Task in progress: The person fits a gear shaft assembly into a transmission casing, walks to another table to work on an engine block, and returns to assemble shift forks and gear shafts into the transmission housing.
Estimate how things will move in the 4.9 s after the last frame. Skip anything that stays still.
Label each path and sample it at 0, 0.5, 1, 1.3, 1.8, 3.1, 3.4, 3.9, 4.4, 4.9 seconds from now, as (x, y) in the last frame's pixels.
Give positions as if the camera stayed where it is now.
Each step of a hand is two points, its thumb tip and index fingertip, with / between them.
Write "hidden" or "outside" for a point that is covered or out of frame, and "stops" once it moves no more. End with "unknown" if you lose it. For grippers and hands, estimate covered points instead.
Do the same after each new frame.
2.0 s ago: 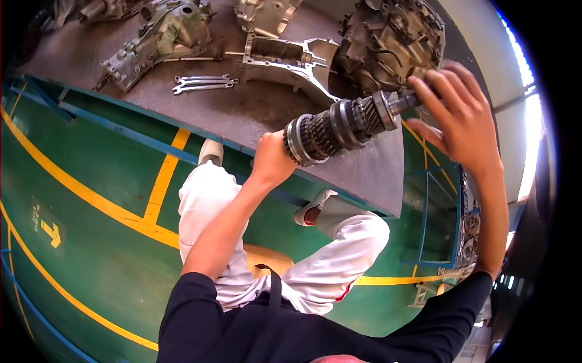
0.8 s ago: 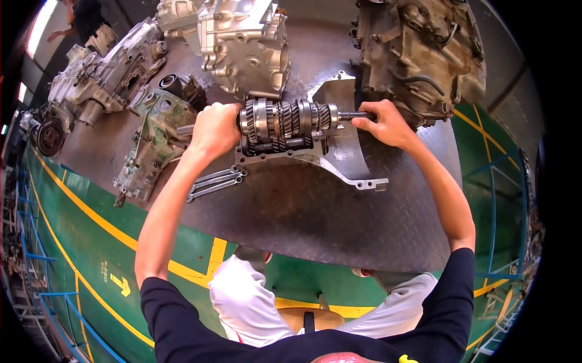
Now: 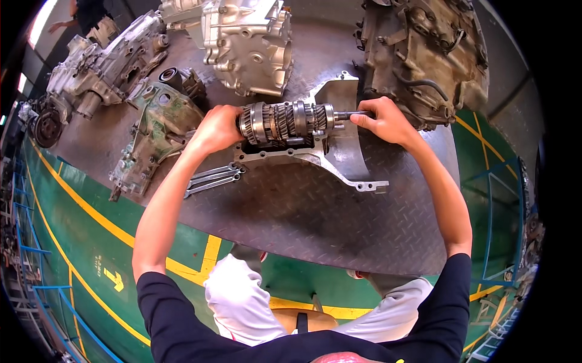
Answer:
left hand: (247, 133)/(245, 120) (240, 140)/(238, 126) (237, 142)/(237, 128) (237, 140)/(236, 127) (222, 142)/(217, 133) (221, 136)/(218, 132) (220, 137)/(216, 133) (226, 136)/(222, 127) (226, 137)/(219, 135) (234, 141)/(226, 135)
right hand: (353, 119)/(367, 120) (348, 117)/(362, 116) (345, 113)/(354, 124) (345, 118)/(356, 125) (353, 125)/(357, 118) stops

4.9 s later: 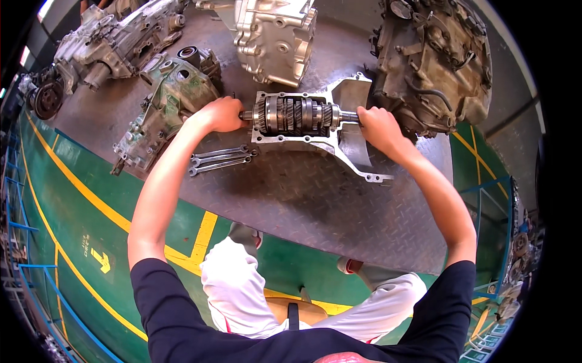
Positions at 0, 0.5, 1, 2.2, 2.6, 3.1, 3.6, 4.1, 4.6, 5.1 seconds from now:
steel gear shaft assembly: (296, 116) (293, 114) (291, 114) (300, 113) (298, 114) (298, 114) (296, 112) (296, 120) (301, 124) (376, 188)
open aluminium transmission casing half: (316, 132) (316, 132) (316, 132) (316, 132) (316, 132) (316, 132) (316, 132) (316, 132) (327, 154) (386, 215)
left hand: (247, 124)/(240, 117) (243, 111)/(234, 112) (238, 129)/(232, 125) (282, 128)/(267, 100) (235, 121)/(220, 103) (244, 133)/(241, 109) (249, 120)/(240, 101) (248, 119)/(251, 106) (260, 119)/(262, 112) (340, 181)/(332, 165)
right hand: (367, 123)/(367, 119) (364, 124)/(361, 113) (361, 132)/(360, 125) (331, 122)/(330, 90) (372, 123)/(367, 113) (367, 126)/(371, 113) (345, 138)/(359, 111) (342, 153)/(365, 124) (344, 201)/(357, 199) (407, 254)/(418, 256)

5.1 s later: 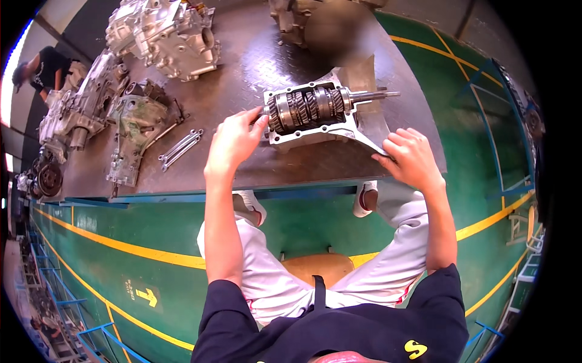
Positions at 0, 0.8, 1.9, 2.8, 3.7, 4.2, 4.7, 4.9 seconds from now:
steel gear shaft assembly: (307, 107) (329, 110) (324, 106) (324, 107) (325, 106) (312, 113) stops
open aluminium transmission casing half: (329, 125) (348, 117) (348, 125) (347, 127) (345, 125) (335, 138) stops
left hand: (264, 117)/(257, 109) (284, 151)/(262, 159) (228, 110)/(232, 134) (226, 109)/(232, 126) (236, 111)/(238, 128) (194, 142)/(189, 118) (155, 230)/(157, 222) (160, 234)/(160, 228)
right hand: (380, 157)/(395, 153) (407, 128)/(419, 114) (419, 94)/(420, 116) (416, 99)/(414, 115) (418, 97)/(414, 114) (421, 106)/(415, 90) (281, 85)/(272, 74) (204, 53)/(205, 48)

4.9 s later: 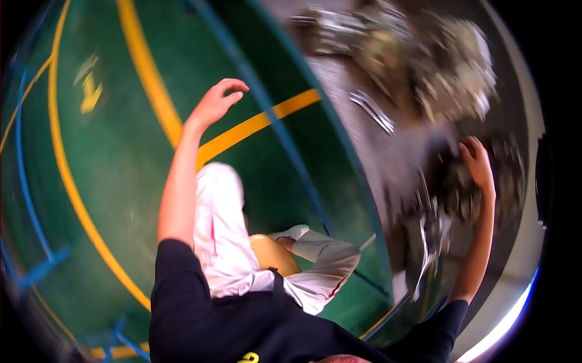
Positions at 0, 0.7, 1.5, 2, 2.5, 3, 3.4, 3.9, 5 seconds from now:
left hand: (237, 97)/(241, 92) (156, 296)/(162, 297) (65, 113)/(71, 116) unknown
right hand: (461, 147)/(461, 144) outside outside outside unknown

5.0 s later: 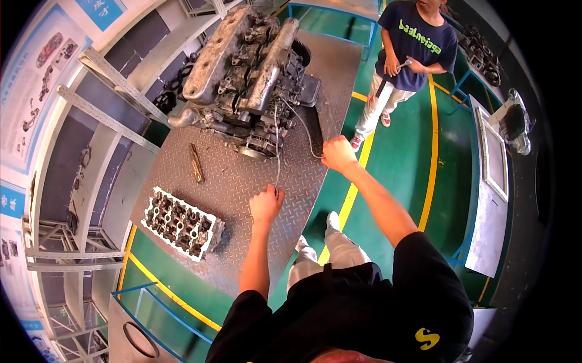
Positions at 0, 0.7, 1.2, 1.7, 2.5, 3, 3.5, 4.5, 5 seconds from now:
thin bent metal fuel line: (277, 150) (282, 158) (277, 149) (288, 152) (290, 145) (279, 158) (276, 155) (280, 151) (278, 157)
thin bent metal fuel line: (306, 128) (305, 130) (294, 130) (294, 136) (292, 132) (300, 134) (301, 135) (294, 133) (292, 140)
left hand: (281, 191)/(272, 195) (298, 189)/(294, 196) (303, 190)/(298, 197) (315, 180)/(311, 185) (319, 179)/(315, 184) (292, 183)/(286, 187) (289, 172)/(286, 176) (291, 163)/(289, 169) (289, 169)/(287, 173)
right hand: (325, 162)/(333, 154) (331, 156)/(334, 145) (320, 160)/(323, 153) (317, 166)/(320, 159) (313, 159)/(316, 156) (319, 142)/(325, 144) (319, 143)/(325, 145) (312, 142)/(317, 143) (307, 151)/(312, 154)

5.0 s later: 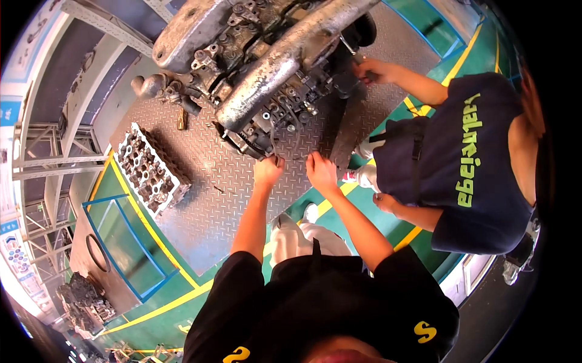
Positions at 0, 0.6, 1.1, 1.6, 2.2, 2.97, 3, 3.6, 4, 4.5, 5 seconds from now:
thin bent metal fuel line: (273, 138) (285, 130) (280, 132) (285, 133) (279, 136) (274, 136) (274, 136) (276, 141) (280, 134) (283, 119) (260, 121)
thin bent metal fuel line: (298, 128) (298, 121) (292, 123) (297, 125) (291, 127) (289, 127) (288, 128) (291, 131) (292, 123) (292, 113) (313, 104)
left hand: (280, 156)/(276, 157) (299, 154)/(291, 158) (297, 149)/(290, 154) (300, 151)/(296, 160) (300, 153)/(297, 154) (295, 148)/(294, 150) (295, 150)/(294, 151) (298, 151)/(294, 153) (300, 146)/(296, 148) (297, 149)/(292, 155) (248, 165)/(246, 163)
right hand: (307, 151)/(312, 156) (300, 142)/(304, 147) (297, 146)/(299, 150) (303, 151)/(304, 157) (295, 155)/(301, 151) (292, 154)/(299, 153) (292, 156)/(299, 155) (294, 152)/(299, 152) (295, 151)/(298, 147) (293, 151)/(301, 148) (340, 125)/(344, 127)

